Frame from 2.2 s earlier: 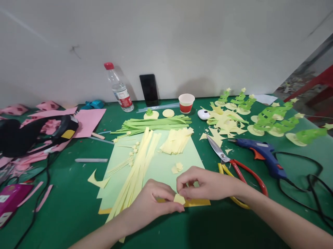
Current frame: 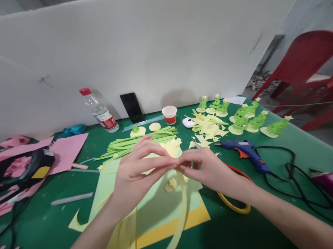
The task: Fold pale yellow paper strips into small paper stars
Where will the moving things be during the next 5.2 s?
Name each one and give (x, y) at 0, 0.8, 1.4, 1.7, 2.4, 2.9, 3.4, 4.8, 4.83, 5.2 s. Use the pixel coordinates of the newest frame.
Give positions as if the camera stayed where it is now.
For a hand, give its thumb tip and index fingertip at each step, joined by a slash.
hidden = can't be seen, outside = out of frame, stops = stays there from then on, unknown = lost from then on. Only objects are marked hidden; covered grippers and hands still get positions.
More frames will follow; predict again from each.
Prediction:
long pale yellow paper strip: (183, 190) (186, 155) (174, 165) (171, 163) (176, 163) (187, 162) (182, 167) (183, 166) (184, 165) (182, 174)
left hand: (170, 162)/(182, 172) (177, 164)/(185, 159) (180, 166)/(173, 167) (181, 167)/(174, 175) (176, 167)/(183, 183) (174, 158)/(181, 156) (180, 163)/(183, 163) (181, 164)/(182, 162) (181, 164)/(182, 163) (183, 170)/(186, 173)
right hand: (178, 168)/(178, 177) (179, 162)/(188, 157) (179, 168)/(182, 175) (183, 167)/(190, 178) (175, 173)/(182, 164) (183, 166)/(188, 161) (181, 163)/(184, 151) (187, 166)/(186, 166) (186, 167)/(187, 170) (187, 173)/(190, 182)

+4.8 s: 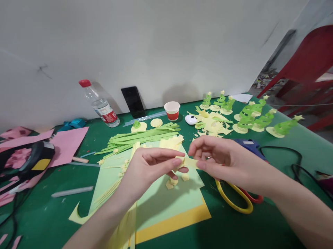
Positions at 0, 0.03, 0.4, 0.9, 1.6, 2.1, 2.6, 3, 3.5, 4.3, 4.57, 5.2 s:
long pale yellow paper strip: (187, 163) (188, 163) (186, 172) (190, 183) (196, 200) (196, 184) (192, 188) (198, 183) (193, 184) (192, 187) (196, 191) (195, 190)
left hand: (185, 162)/(186, 159) (185, 162)/(187, 160) (187, 168)/(191, 172) (185, 173)/(189, 171) (193, 193)/(189, 173) (189, 174)/(185, 180) (193, 185)/(187, 212) (194, 180)/(190, 201) (184, 173)/(180, 202) (181, 169)/(179, 196) (182, 171)/(179, 200) (179, 171)/(177, 200)
right hand: (192, 164)/(191, 164) (190, 165)/(191, 168) (191, 171)/(194, 181) (198, 183)/(202, 187) (186, 186)/(201, 203) (189, 173)/(206, 190) (185, 174)/(201, 196) (187, 165)/(208, 185) (186, 167)/(204, 185) (185, 173)/(203, 194) (182, 173)/(197, 196) (178, 174)/(202, 191)

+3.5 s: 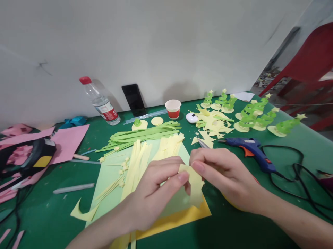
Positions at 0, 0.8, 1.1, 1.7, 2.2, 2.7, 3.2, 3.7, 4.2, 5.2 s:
long pale yellow paper strip: (195, 181) (194, 184) (198, 189) (197, 187) (192, 177) (193, 184) (188, 181) (195, 180) (193, 176) (198, 186)
left hand: (185, 170)/(182, 200) (182, 166)/(181, 193) (184, 169)/(181, 197) (181, 168)/(179, 197) (186, 169)/(187, 189) (190, 174)/(189, 192) (179, 162)/(181, 177) (188, 171)/(186, 182) (193, 173)/(190, 181) (194, 178)/(190, 190)
right hand: (187, 164)/(206, 183) (187, 170)/(205, 191) (184, 171)/(198, 194) (180, 171)/(204, 189) (191, 155)/(205, 183) (182, 186)/(215, 201) (185, 183)/(198, 193) (193, 174)/(213, 192) (196, 185)/(220, 200) (199, 191)/(224, 197)

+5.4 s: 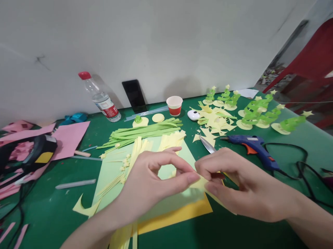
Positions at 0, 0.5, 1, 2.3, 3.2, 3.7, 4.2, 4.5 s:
long pale yellow paper strip: (201, 184) (200, 185) (201, 185) (204, 181) (197, 180) (197, 179) (194, 173) (189, 169)
left hand: (197, 174)/(193, 187) (193, 176)/(191, 188) (192, 176)/(187, 188) (193, 170)/(197, 176) (182, 164)/(189, 174) (183, 160)/(192, 172) (191, 158)/(188, 173) (183, 155)/(184, 180)
right hand: (203, 188)/(228, 191) (208, 191)/(229, 191) (208, 188)/(231, 190) (203, 165)/(212, 180) (203, 160)/(191, 166) (197, 161)/(196, 174) (194, 155)/(196, 163) (192, 156)/(197, 163)

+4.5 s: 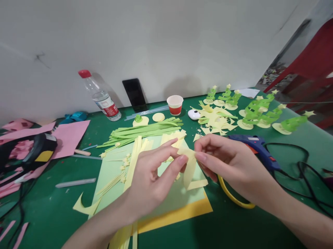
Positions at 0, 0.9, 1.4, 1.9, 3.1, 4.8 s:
long pale yellow paper strip: (190, 168) (195, 170) (198, 175) (163, 154) (169, 154) (166, 142)
left hand: (183, 155)/(184, 179) (191, 165)/(194, 180) (196, 173)/(194, 170) (190, 150)/(184, 162) (189, 154)/(194, 161) (183, 149)/(179, 149)
right hand: (193, 156)/(198, 163) (194, 164)/(210, 185) (198, 165)/(215, 184) (195, 164)/(210, 178) (189, 173)/(189, 179) (165, 219)/(172, 241)

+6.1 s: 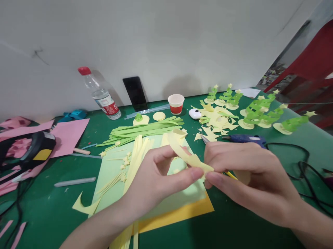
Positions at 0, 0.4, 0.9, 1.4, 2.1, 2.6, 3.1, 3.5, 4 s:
long pale yellow paper strip: (190, 158) (190, 158) (189, 159) (189, 157) (200, 150) (209, 144) (207, 147) (206, 147) (204, 147)
left hand: (206, 171)/(202, 176) (203, 169)/(200, 177) (201, 169)/(196, 177) (201, 167)/(199, 169) (190, 169)/(213, 172) (191, 167)/(202, 180) (191, 161)/(202, 172) (198, 162)/(198, 168) (197, 162)/(198, 174)
right hand: (202, 173)/(232, 201) (198, 172)/(224, 198) (217, 151)/(229, 192) (198, 170)/(219, 190) (204, 174)/(233, 194) (198, 167)/(215, 194) (197, 164)/(218, 170) (191, 169)/(212, 170) (189, 170)/(212, 171)

